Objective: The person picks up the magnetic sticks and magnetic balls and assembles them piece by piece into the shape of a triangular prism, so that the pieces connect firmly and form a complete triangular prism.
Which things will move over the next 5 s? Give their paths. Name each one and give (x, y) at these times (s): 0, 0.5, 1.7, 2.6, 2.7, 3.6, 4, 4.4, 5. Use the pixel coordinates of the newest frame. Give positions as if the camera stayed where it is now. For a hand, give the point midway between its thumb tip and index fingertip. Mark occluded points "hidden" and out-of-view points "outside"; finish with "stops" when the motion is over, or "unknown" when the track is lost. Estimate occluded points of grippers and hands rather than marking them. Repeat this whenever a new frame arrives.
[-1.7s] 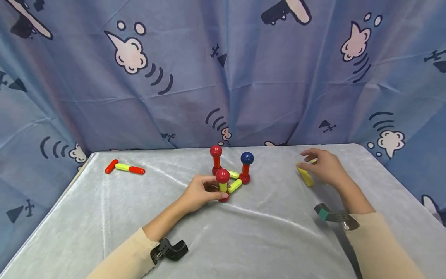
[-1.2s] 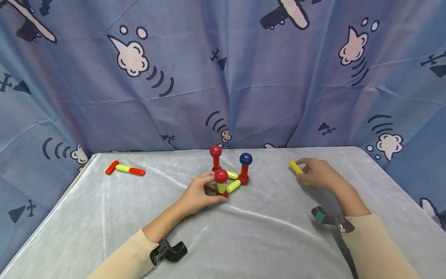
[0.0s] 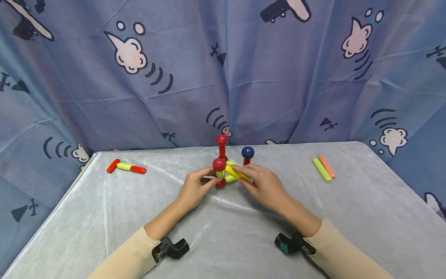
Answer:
magnetic ball-and-stick frame: (231, 167) (231, 166) (234, 170) (238, 176) (238, 176) (240, 171) stops
long yellow magnetic stick: (238, 174) (237, 173) (235, 174) (227, 165) (228, 165) (233, 165) stops
long lime-green magnetic stick: (321, 170) (321, 170) (321, 170) (321, 170) (321, 170) (321, 170) (317, 167) (310, 157) (267, 158)
right hand: (242, 175) (257, 164) (251, 180) (252, 180) (251, 182) (318, 152) (320, 160) (311, 152) (269, 152)

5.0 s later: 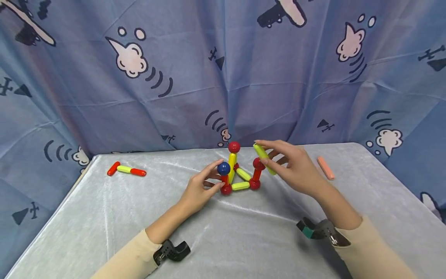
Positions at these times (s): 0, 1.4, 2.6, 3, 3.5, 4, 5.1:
long yellow magnetic stick: (232, 167) (232, 163) (233, 161) (233, 162) (234, 164) (238, 168) (241, 164)
long lime-green magnetic stick: (265, 159) (243, 181) (243, 178) (234, 177) (225, 169) (225, 168) (229, 165)
left hand: (231, 172) (231, 172) (234, 175) (227, 174) (225, 168) (239, 185) (230, 170)
right hand: (267, 153) (262, 154) (255, 182) (255, 189) (260, 171) (254, 184) (327, 157)

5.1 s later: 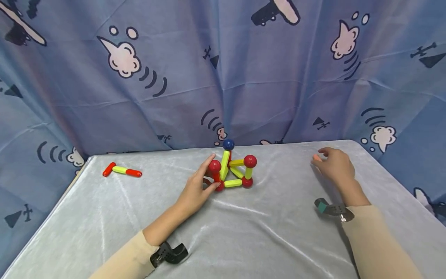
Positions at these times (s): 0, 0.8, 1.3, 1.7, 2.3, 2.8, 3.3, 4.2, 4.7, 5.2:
long peach magnetic stick: (317, 159) (290, 146) (242, 169) (235, 175) (237, 177) (234, 177) stops
short red magnetic stick: (134, 173) (134, 173) (134, 173) (134, 173) (134, 173) (134, 173) (134, 173) (133, 172) (139, 163) (197, 148)
left hand: (226, 169) (226, 167) (226, 167) (226, 168) (227, 169) (226, 169) (227, 171) (145, 169) (152, 165) (209, 149)
right hand: (323, 155) (293, 138) (248, 168) (239, 177) (253, 168) (248, 178) (249, 180) (249, 181) (250, 181) (252, 173)

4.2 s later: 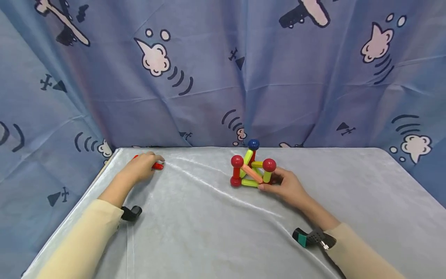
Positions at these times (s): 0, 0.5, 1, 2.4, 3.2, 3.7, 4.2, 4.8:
magnetic ball-and-stick frame: (252, 167) (251, 167) (252, 167) (255, 168) (254, 169) (260, 168) (262, 169) (263, 162)
long yellow magnetic stick: (257, 164) (257, 164) (257, 164) hidden hidden (267, 175) (269, 174) (266, 168)
long lime-green magnetic stick: (246, 161) (246, 161) (246, 161) hidden (254, 158) (263, 158) (265, 161) (266, 157)
long peach magnetic stick: (252, 174) (252, 174) (252, 173) (255, 177) (249, 174) (251, 168) (250, 168) (247, 161)
short red magnetic stick: (157, 166) (164, 158) (222, 146) (257, 163) (253, 162) (256, 157) (257, 158) (259, 148)
left hand: (167, 164) (174, 160) (230, 147) (263, 164) (251, 171) (257, 164) (264, 185) (262, 179)
right hand: (268, 182) (268, 182) (271, 175) (270, 175) (270, 178) (282, 169) (275, 174) (274, 173)

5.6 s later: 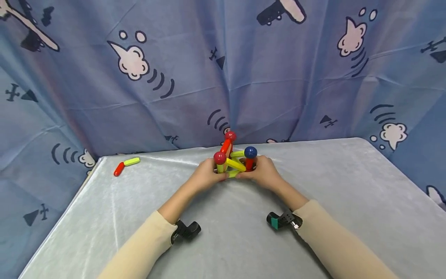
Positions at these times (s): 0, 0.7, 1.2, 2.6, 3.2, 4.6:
magnetic ball-and-stick frame: (234, 159) (227, 162) (226, 163) (226, 163) (228, 164) (222, 163)
long yellow magnetic stick: (236, 164) (228, 168) (228, 167) (227, 168) (229, 168) (219, 170)
long lime-green magnetic stick: (238, 154) (230, 158) (229, 158) (230, 158) (230, 158) hidden
short red magnetic stick: (226, 146) (217, 150) (217, 150) (217, 150) hidden (216, 148)
short lime-green magnetic stick: (132, 161) (132, 161) (132, 161) (168, 141) (222, 152) (217, 159)
left hand: (234, 174) (226, 176) (195, 163) (181, 140) (235, 151) (216, 153)
right hand: (245, 169) (241, 174) (240, 174) (241, 174) (249, 153) (240, 164)

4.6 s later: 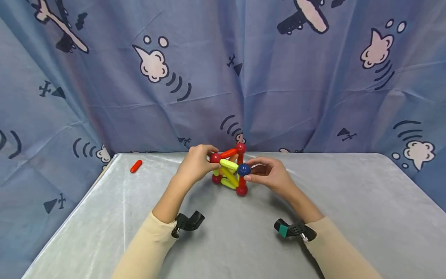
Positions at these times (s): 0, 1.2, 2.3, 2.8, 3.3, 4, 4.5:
magnetic ball-and-stick frame: (233, 169) (239, 167) (239, 167) (240, 167) (239, 167) (241, 169) (242, 170)
long yellow magnetic stick: (229, 176) (233, 162) (234, 162) (234, 161) (234, 162) hidden hidden
short red magnetic stick: (229, 153) (246, 153) stops
short lime-green magnetic stick: (229, 164) (232, 154) (233, 154) (233, 153) (233, 154) (236, 149) (234, 150)
short red magnetic stick: (136, 166) (136, 166) (144, 161) (162, 148) (209, 141) (241, 161) (243, 164)
left hand: (228, 158) (196, 149) (155, 159) (172, 146) (219, 141) (251, 163) (253, 165)
right hand: (251, 171) (259, 163) stops

